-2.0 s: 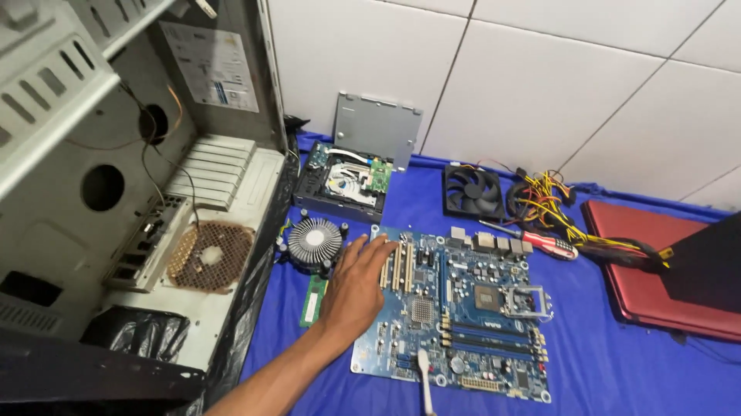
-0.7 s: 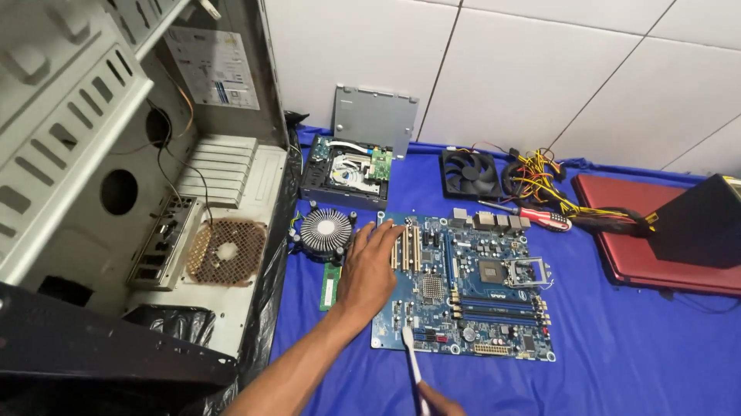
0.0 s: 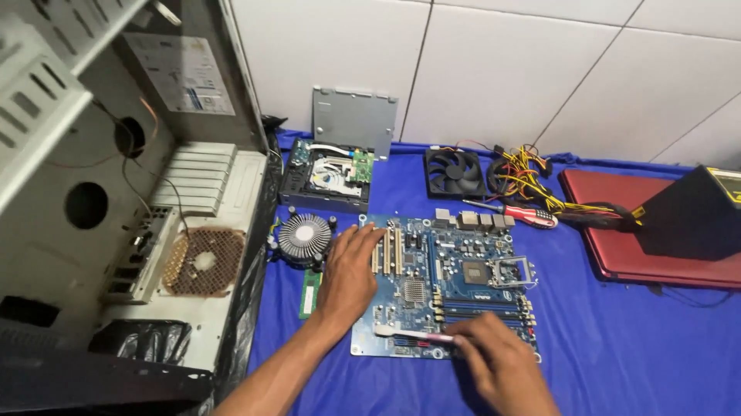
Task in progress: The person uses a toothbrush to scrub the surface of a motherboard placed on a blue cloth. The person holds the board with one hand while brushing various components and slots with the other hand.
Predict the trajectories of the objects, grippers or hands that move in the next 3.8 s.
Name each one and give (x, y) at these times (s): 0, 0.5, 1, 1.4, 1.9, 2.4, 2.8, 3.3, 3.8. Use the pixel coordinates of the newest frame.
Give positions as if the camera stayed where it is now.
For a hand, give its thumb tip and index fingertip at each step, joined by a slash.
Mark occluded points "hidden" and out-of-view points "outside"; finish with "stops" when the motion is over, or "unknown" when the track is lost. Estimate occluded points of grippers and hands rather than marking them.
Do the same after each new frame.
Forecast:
white and pink toothbrush: (423, 335) (419, 321) (462, 308) (432, 327) (431, 319) (430, 325) (417, 344) (412, 324) (424, 316)
right hand: (456, 341)/(447, 334) (456, 328)/(446, 321) (497, 333)/(487, 316) (428, 372)/(431, 345) (428, 360)/(432, 334) (426, 376)/(429, 337) (405, 391)/(419, 357) (414, 371)/(408, 341) (429, 354)/(423, 334)

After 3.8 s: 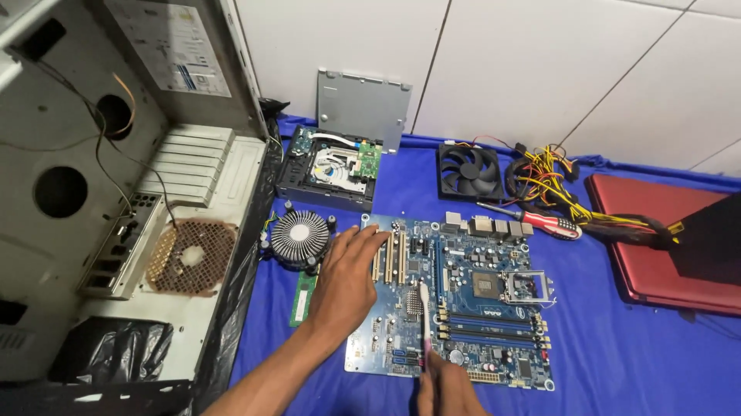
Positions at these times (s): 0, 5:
white and pink toothbrush: (426, 329) (542, 373)
right hand: (429, 372)/(424, 350) (541, 412)/(545, 415)

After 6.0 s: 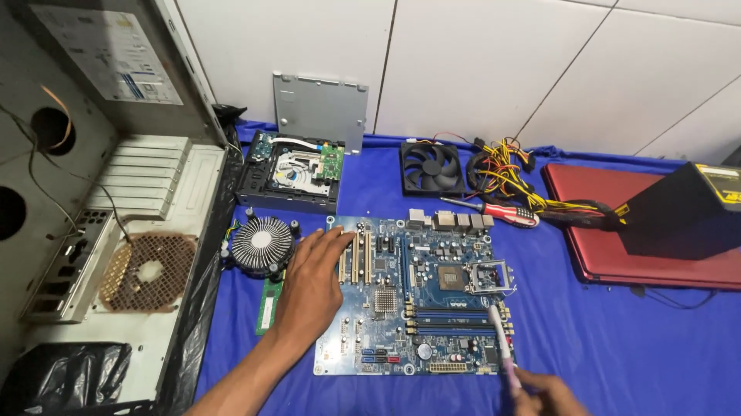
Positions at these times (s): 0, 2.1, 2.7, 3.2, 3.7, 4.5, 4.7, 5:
white and pink toothbrush: hidden hidden (444, 365) (486, 367) (491, 329) (499, 254) (482, 252) (482, 260)

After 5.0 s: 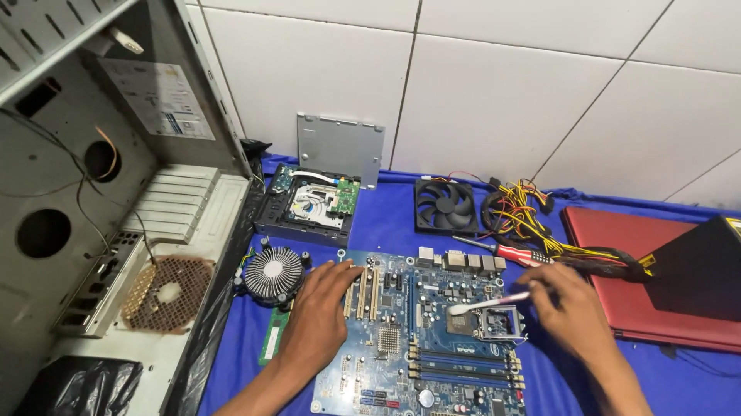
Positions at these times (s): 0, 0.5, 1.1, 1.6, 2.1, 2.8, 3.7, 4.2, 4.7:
white and pink toothbrush: (492, 303) (491, 307) (492, 307) (486, 312) (480, 313) (503, 314) (478, 309) (457, 309) (433, 319)
right hand: (531, 284)/(520, 284) (521, 279)/(530, 291) (522, 276)/(531, 289) (516, 275)/(530, 293) (507, 277)/(524, 294) (532, 275)/(545, 294) (508, 276)/(523, 295) (492, 347)/(478, 301) (424, 394)/(434, 325)

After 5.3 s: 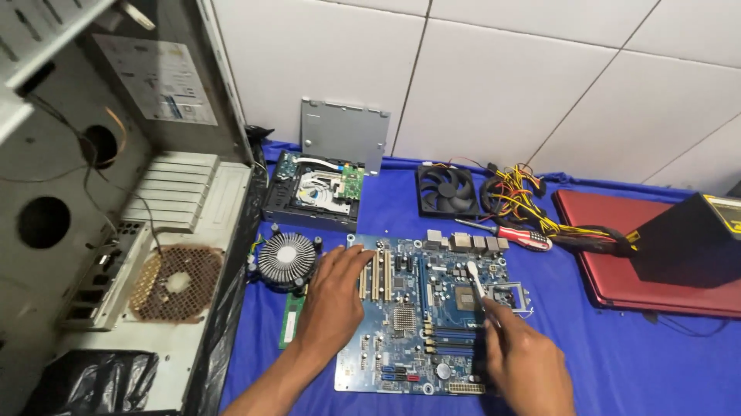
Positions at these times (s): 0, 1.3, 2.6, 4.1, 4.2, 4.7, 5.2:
white and pink toothbrush: (480, 295) (392, 296) (428, 351) (413, 337) (412, 354) (418, 346) (411, 355)
left hand: (345, 287)/(370, 252) (349, 288)/(356, 245) (343, 291)/(357, 251) stops
right hand: (487, 330)/(483, 300) (411, 324)/(397, 296) (433, 357)/(427, 372) (412, 368)/(413, 354) (415, 371)/(412, 365) (420, 370)/(414, 370) (419, 361)/(407, 373)

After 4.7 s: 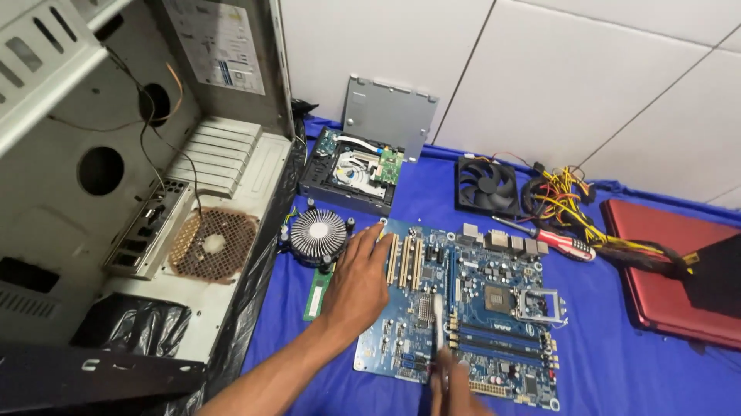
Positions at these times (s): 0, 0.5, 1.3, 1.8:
white and pink toothbrush: (440, 337) (431, 345) (433, 354) (444, 334)
right hand: (439, 361)/(434, 360) (438, 353)/(425, 362) (435, 376)/(428, 365) (444, 356)/(441, 368)

